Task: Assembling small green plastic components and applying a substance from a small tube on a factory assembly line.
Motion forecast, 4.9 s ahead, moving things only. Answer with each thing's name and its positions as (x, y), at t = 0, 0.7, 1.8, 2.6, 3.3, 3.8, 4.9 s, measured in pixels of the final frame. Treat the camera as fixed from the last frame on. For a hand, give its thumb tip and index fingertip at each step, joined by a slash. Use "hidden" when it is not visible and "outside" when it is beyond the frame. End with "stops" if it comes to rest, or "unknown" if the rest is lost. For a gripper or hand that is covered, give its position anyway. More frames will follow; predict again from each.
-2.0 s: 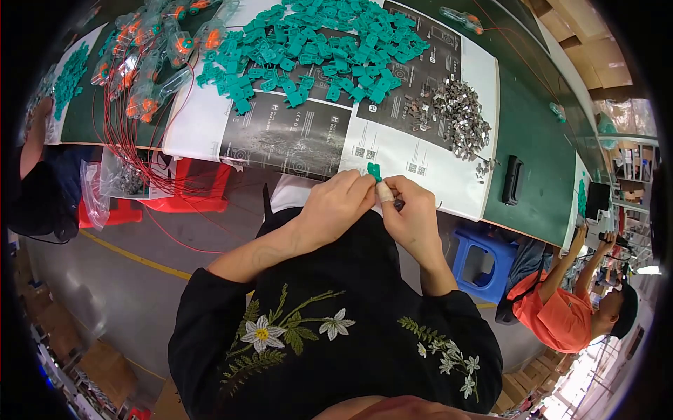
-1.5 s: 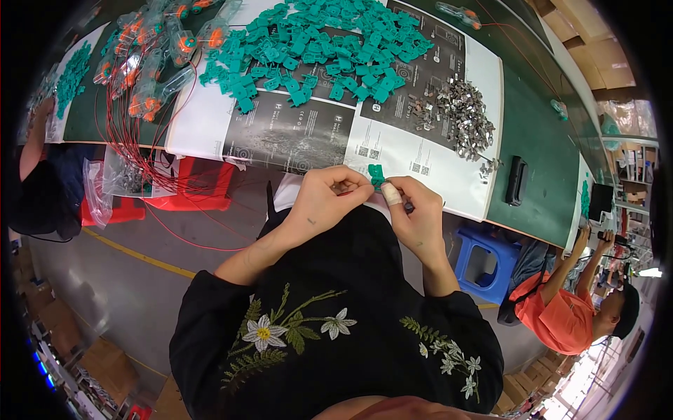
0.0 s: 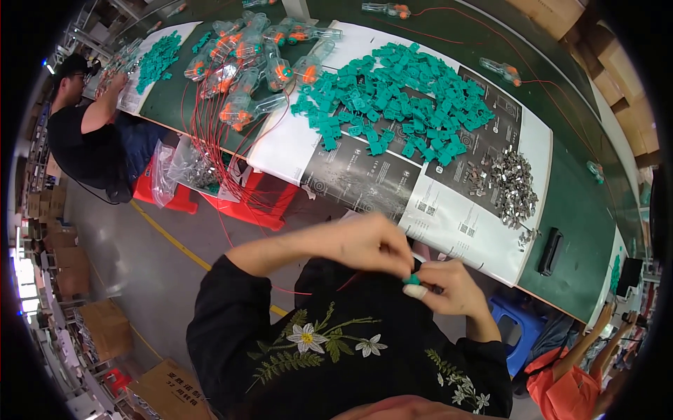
green plastic plug piece: (412, 280) (588, 242) (540, 87) stops
clear and orange plastic housing: hidden (284, 36) (439, 29) (476, 45) stops
thin red wire: (289, 292) (578, 208) (561, 38) (535, 59) stops
thin red wire: hidden hidden hidden (415, 245) (329, 276) (347, 272) (331, 268)
small screwdriver: hidden (566, 273) (497, 69) (478, 248) (386, 251) (456, 231) (428, 206)
left hand: (402, 265)/(406, 249) (278, 36)/(271, 49) (428, 43)/(442, 14) (379, 228)/(383, 227) (411, 221)/(411, 210) (413, 229)/(416, 225) (382, 207)/(389, 208)
right hand: (415, 294)/(423, 290) (594, 243)/(584, 247) (509, 18)/(487, 20) (459, 233)/(438, 238) (369, 245)/(363, 248) (424, 220)/(423, 208) (412, 201)/(407, 190)

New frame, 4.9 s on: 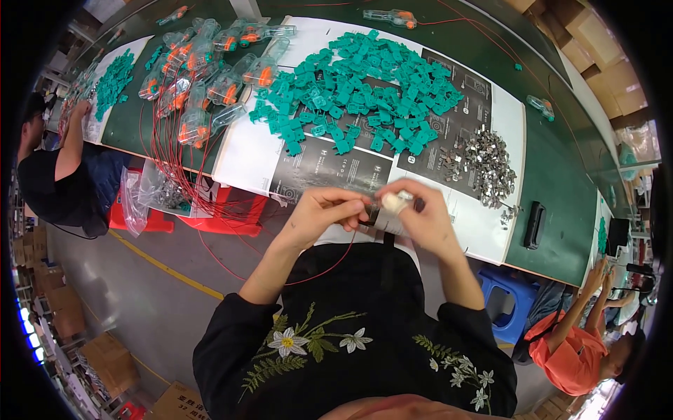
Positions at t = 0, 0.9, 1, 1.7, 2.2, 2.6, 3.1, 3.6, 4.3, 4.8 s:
thin red wire: (316, 276) (328, 272) (331, 271) (228, 270) (236, 266) (235, 267) (234, 267) (235, 265) (240, 260) (236, 263)
small screwdriver: (406, 199) (462, 210) (480, 198) (460, 204) (441, 243) (437, 249) (429, 255) (430, 256) (467, 234) (424, 226)
small metal clip: hidden hidden hidden hidden (417, 223) (415, 226) (409, 230) (407, 233) (404, 233) (404, 212)
left hand: (358, 206)/(365, 206) (381, 229)/(383, 223) (383, 231)/(385, 226) (408, 220)/(410, 213) (401, 231)/(398, 225) (402, 232)/(399, 227) (403, 236)/(401, 230) (401, 239)/(408, 232) (399, 236)/(399, 234) (397, 216)/(397, 209)
right hand: (388, 197)/(382, 186) (441, 203)/(446, 188) (467, 187)/(468, 177) (450, 195)/(450, 186) (422, 230)/(425, 224) (418, 233)/(422, 227) (418, 243)/(418, 233) (422, 251)/(416, 236) (422, 247)/(415, 232) (416, 222)/(411, 211)

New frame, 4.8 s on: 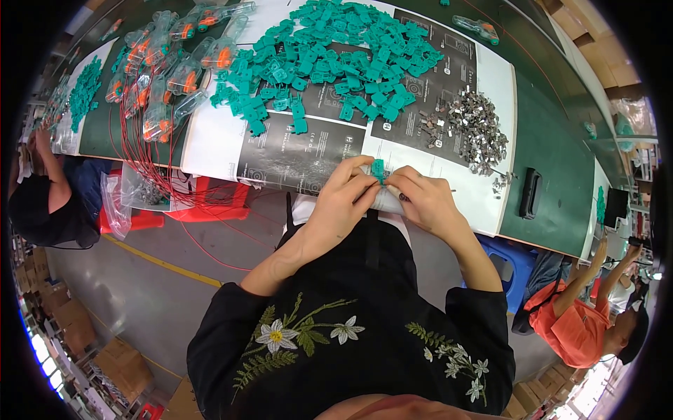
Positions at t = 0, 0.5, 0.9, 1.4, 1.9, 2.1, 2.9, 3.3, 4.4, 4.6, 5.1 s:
small screwdriver: (406, 197) (409, 200) (391, 205) (386, 201) (398, 192) (393, 190) (447, 161) (442, 171) (411, 204) (416, 195) (412, 202)
small metal clip: hidden hidden hidden hidden hidden hidden (425, 141) (422, 155) (389, 181) stops
left hand: (375, 188)/(375, 180) (377, 188)/(377, 181) (381, 192)/(382, 187) (381, 191)/(380, 184) (381, 193)/(380, 186) (381, 193)/(380, 186) (380, 190)/(380, 183) (380, 190)/(380, 180) (381, 186)/(384, 176) (383, 186)/(388, 175) (386, 190)/(388, 185)
right hand: (398, 193)/(391, 181) (396, 200)/(399, 195) (362, 239)/(383, 252) (360, 238)/(380, 248) (454, 162)/(435, 201) (442, 157)/(428, 199) (437, 153)/(434, 143) (429, 166)/(423, 149) (400, 190)/(398, 180) (404, 191)/(399, 180) (414, 199)/(399, 184)

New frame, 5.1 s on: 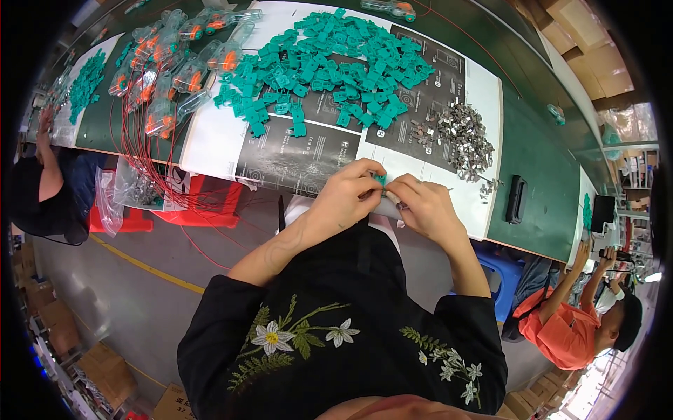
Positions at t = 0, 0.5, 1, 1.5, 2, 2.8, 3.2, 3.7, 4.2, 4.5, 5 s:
green plastic plug piece: (380, 180) (382, 184) (383, 187) (383, 185) (383, 189) (382, 190) (382, 192) (384, 194) stops
thin red wire: (204, 255) (200, 255) (202, 253) (203, 251) (201, 249) (282, 262) (282, 261) (280, 258) (277, 257) (276, 255) (190, 217)
small screwdriver: (403, 206) (407, 206) (409, 206) (406, 208) (403, 200) (396, 199) (394, 197) stops
right hand: (404, 203)/(391, 188) (406, 204)/(394, 187) (406, 203)/(395, 188) (404, 203)/(395, 190) (383, 242)/(402, 251) (401, 236)/(416, 243) (448, 190)/(430, 220) (439, 189)/(429, 220) (437, 182)/(433, 216) (433, 184)/(430, 218) (427, 191)/(428, 219)

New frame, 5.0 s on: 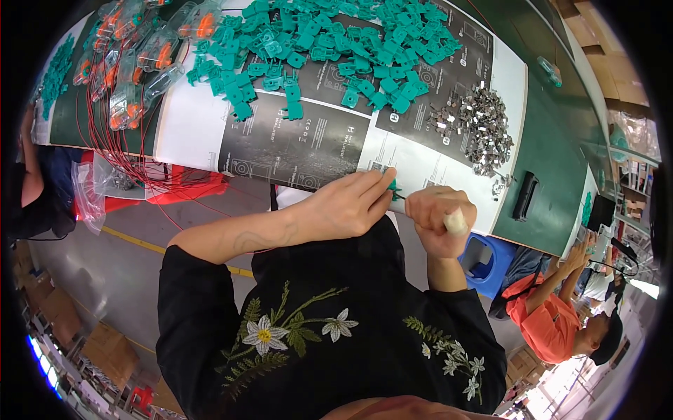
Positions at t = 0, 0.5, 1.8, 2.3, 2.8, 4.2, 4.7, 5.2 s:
green plastic plug piece: (393, 189) (394, 190) (378, 193) (375, 197) (379, 213) (512, 197) (585, 136) (559, 88)
clear and orange plastic housing: hidden hidden hidden hidden hidden (168, 70) outside outside
thin red wire: (171, 220) (174, 208) (206, 273) (212, 276) (207, 277) (361, 267) outside outside
small screwdriver: (404, 198) (406, 195) (401, 218) (412, 221) (413, 203) (493, 218) (564, 150) (564, 122)
left hand: (369, 205)/(384, 190) (368, 208)/(381, 194) (367, 205)/(370, 195) (361, 202)/(357, 199) (355, 212)/(368, 194) (177, 51)/(157, 46) outside outside
right hand: (449, 206)/(442, 227) (456, 207)/(445, 229) (384, 198)/(380, 198) (383, 199)/(378, 195) (383, 192)/(372, 198) (516, 198)/(508, 189) (584, 134)/(577, 133) (533, 55)/(521, 58)

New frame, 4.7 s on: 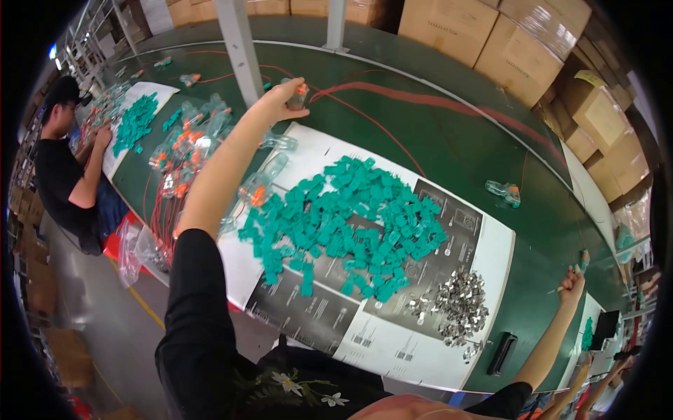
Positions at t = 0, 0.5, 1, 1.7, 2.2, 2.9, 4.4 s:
green plastic plug piece: (577, 269) (535, 249) stops
clear and orange plastic housing: (297, 94) (319, 73) (319, 73) (319, 73) hidden hidden hidden
thin red wire: (442, 102) (517, 147) (517, 147) (517, 147) hidden hidden hidden
thin red wire: hidden hidden (472, 224) (331, 414) (284, 385) (348, 367) (277, 379)
small screwdriver: (558, 290) (547, 272) (514, 229) (411, 419) (338, 368) (384, 376) (386, 336)
green plastic plug piece: hidden hidden hidden (307, 283) (307, 283) (307, 283) (299, 322)
left hand: (301, 74)/(303, 87) (277, 112)/(287, 93) (292, 240)/(326, 215) outside/(320, 408) (319, 364)/(326, 353) (340, 370)/(345, 365) (337, 354)/(341, 346)
right hand: (578, 265)/(571, 267) (518, 218)/(508, 224) (563, 186)/(546, 164) (385, 405)/(374, 401) (322, 358)/(312, 358) (356, 364)/(353, 352) (384, 332)/(386, 323)

